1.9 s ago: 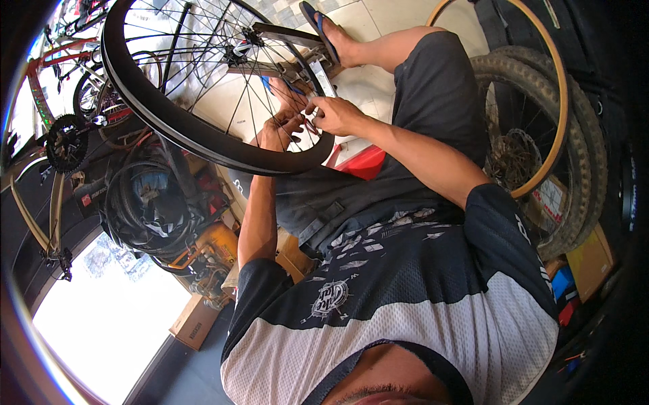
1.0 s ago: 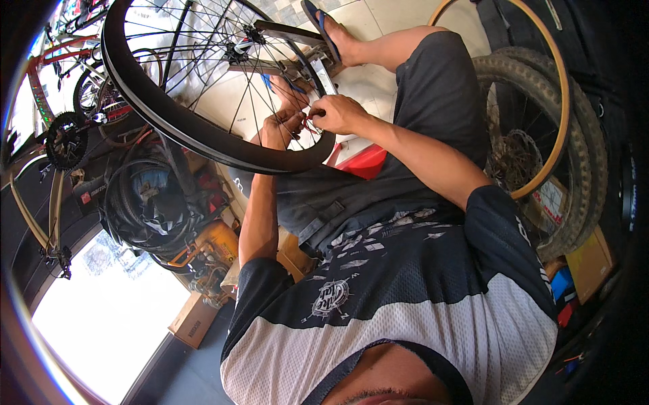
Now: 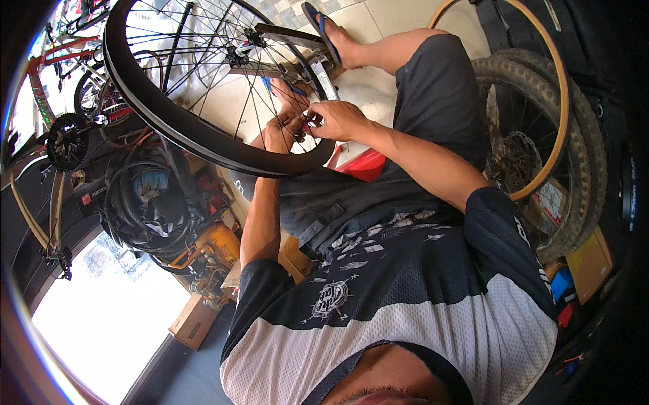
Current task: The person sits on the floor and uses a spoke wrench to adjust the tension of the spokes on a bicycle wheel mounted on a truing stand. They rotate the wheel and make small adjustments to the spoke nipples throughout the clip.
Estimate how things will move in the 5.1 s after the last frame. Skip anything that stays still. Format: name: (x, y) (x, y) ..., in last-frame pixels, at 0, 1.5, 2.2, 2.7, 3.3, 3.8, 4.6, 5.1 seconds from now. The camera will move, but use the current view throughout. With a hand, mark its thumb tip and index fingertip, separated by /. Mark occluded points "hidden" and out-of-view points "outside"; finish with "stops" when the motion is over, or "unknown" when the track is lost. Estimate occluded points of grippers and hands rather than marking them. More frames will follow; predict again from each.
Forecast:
right hand: (310, 131)/(313, 116) (318, 118)/(329, 118) (308, 130)/(315, 122) (313, 123)/(312, 115) (314, 123)/(312, 114) (313, 124)/(312, 113) (313, 129)/(314, 117) (309, 128)/(313, 117)

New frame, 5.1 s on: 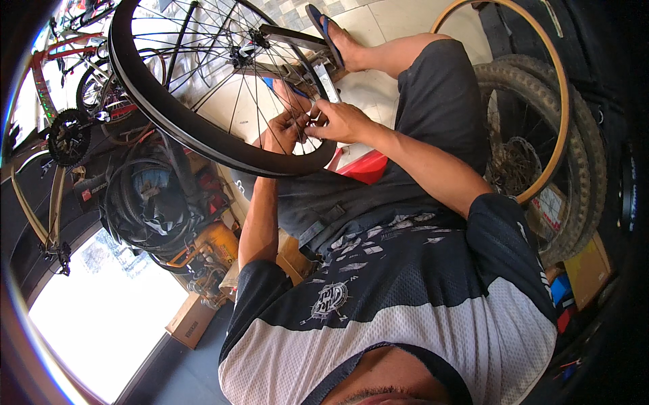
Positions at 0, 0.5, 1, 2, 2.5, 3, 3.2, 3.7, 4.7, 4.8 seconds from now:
small red spoke wrench: (308, 126) (313, 124) (313, 123) (314, 126) (309, 127) (314, 103) (319, 92) (316, 99) (306, 133) (309, 133)
left hand: (305, 117)/(307, 120) (307, 115)/(308, 118) (306, 116)/(307, 118) (306, 116)/(306, 114) (305, 116)/(307, 118) (302, 121)/(307, 126) (316, 126)/(319, 129) (319, 138)/(317, 140) (300, 122)/(301, 125) (301, 121)/(301, 125)
right hand: (312, 129)/(316, 118) (313, 121)/(315, 112) (320, 124)/(317, 113) (321, 126)/(319, 114) (311, 126)/(318, 125) (311, 111)/(318, 111) (317, 95)/(322, 99) (314, 106)/(320, 106) (306, 141)/(315, 130) (309, 141)/(314, 125)

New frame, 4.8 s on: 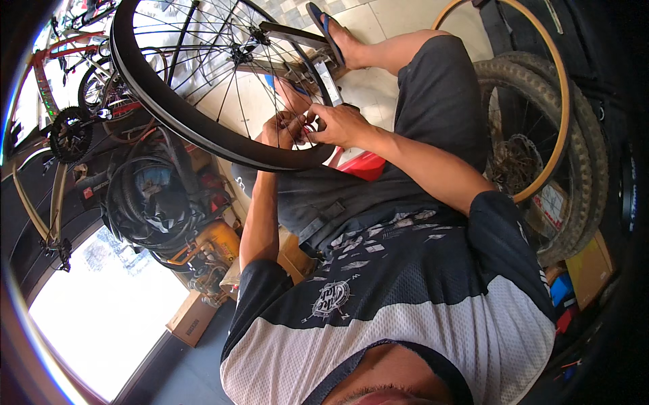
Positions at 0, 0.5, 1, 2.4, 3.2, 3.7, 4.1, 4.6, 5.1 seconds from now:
black deep-rim bicycle wheel: (229, 69) (229, 66) (227, 66) (228, 66) (228, 67) (229, 67) (233, 66) (249, 64) (266, 36)
small red spoke wrench: (308, 127) (304, 122) (306, 119) (306, 117) (306, 118) (308, 112) (313, 104) (327, 77) (367, 50)
left hand: (300, 115)/(300, 120) (297, 114)/(301, 119) (297, 113)/(301, 120) (300, 113)/(302, 117) (298, 113)/(300, 118) (301, 113)/(303, 113) (294, 107)/(300, 110) (292, 95)/(294, 89) (306, 100)/(316, 100)
right hand: (308, 134)/(314, 120) (310, 124)/(311, 110) (310, 119)/(312, 110) (312, 123)/(312, 115) (309, 128)/(312, 117) (311, 115)/(320, 114) (315, 107)/(318, 104) (333, 78)/(338, 74) (366, 52)/(374, 48)

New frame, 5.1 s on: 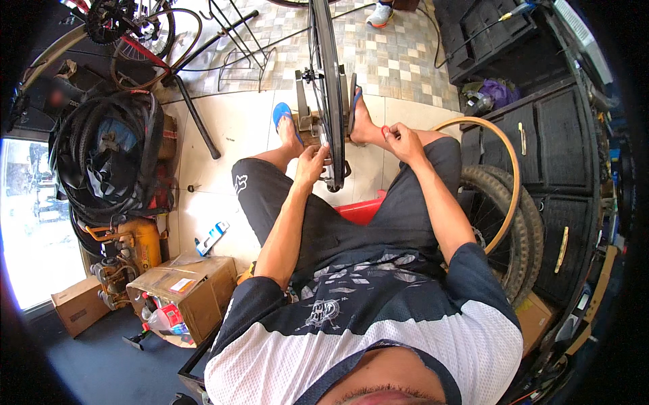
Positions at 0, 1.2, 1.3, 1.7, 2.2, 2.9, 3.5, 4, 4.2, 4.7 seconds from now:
black deep-rim bicycle wheel: (327, 79) (323, 83) (324, 85) (325, 87) (317, 85) (281, 84) (288, 81) stops
small red spoke wrench: (385, 132) (379, 141) (378, 141) (380, 140) (377, 138) (367, 135) stops
left hand: (327, 145)/(326, 151) (300, 119)/(303, 126) (301, 127)/(304, 133) (306, 133)/(307, 139) (308, 138)/(307, 143) (295, 151)/(288, 146) (305, 146)/(300, 146) (308, 149)/(305, 149) stops
right hand: (385, 132)/(390, 132) (380, 143)/(386, 142) (380, 143)/(386, 142) (381, 143)/(386, 141) (377, 141)/(382, 139) (368, 136)/(372, 136) stops

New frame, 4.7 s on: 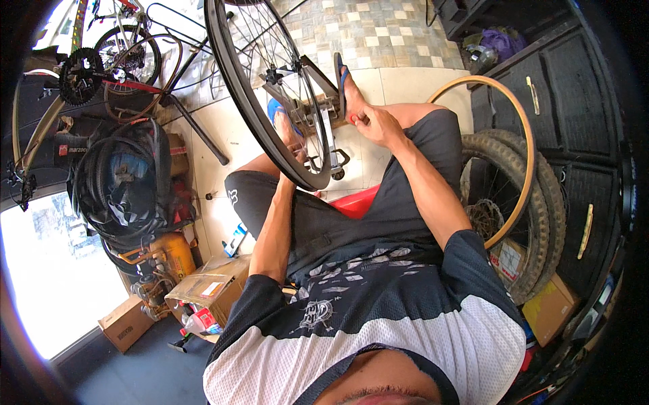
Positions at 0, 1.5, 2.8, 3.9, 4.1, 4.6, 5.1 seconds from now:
small red spoke wrench: (355, 119) (357, 119) (356, 120) (355, 121) (351, 122) (330, 149) (321, 153)
left hand: (306, 147)/(301, 145) (306, 148)/(302, 145) (299, 137)/(302, 142) (305, 133)/(303, 132) (300, 131)/(302, 132) (314, 145)/(312, 145) (313, 145)/(314, 148)
right hand: (356, 121)/(361, 120) (357, 122)/(364, 121) (358, 122)/(365, 119) (358, 124)/(364, 121) (353, 125)/(359, 123) (330, 153)/(336, 154) (323, 157)/(326, 155)

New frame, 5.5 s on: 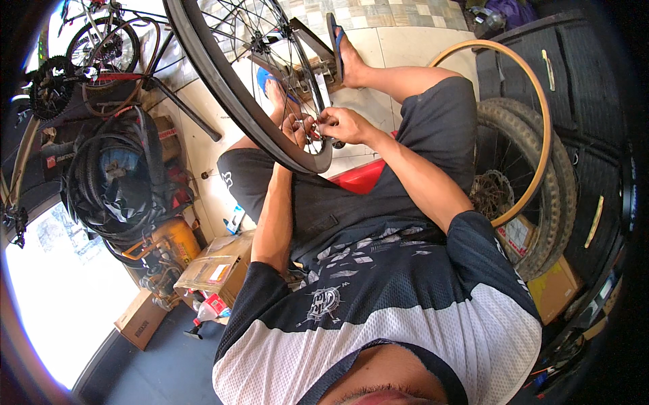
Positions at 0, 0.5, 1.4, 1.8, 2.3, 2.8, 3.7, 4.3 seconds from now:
small red spoke wrench: (315, 128) (320, 129) (317, 126) (319, 125) (317, 127) (323, 125) (319, 120) (323, 103)
right hand: (319, 130)/(320, 123) (324, 128)/(324, 121) (318, 127)/(320, 119) (320, 127)/(322, 116) (316, 133)/(320, 122) (323, 124)/(324, 115) (318, 132)/(319, 116) (323, 112)/(326, 112)

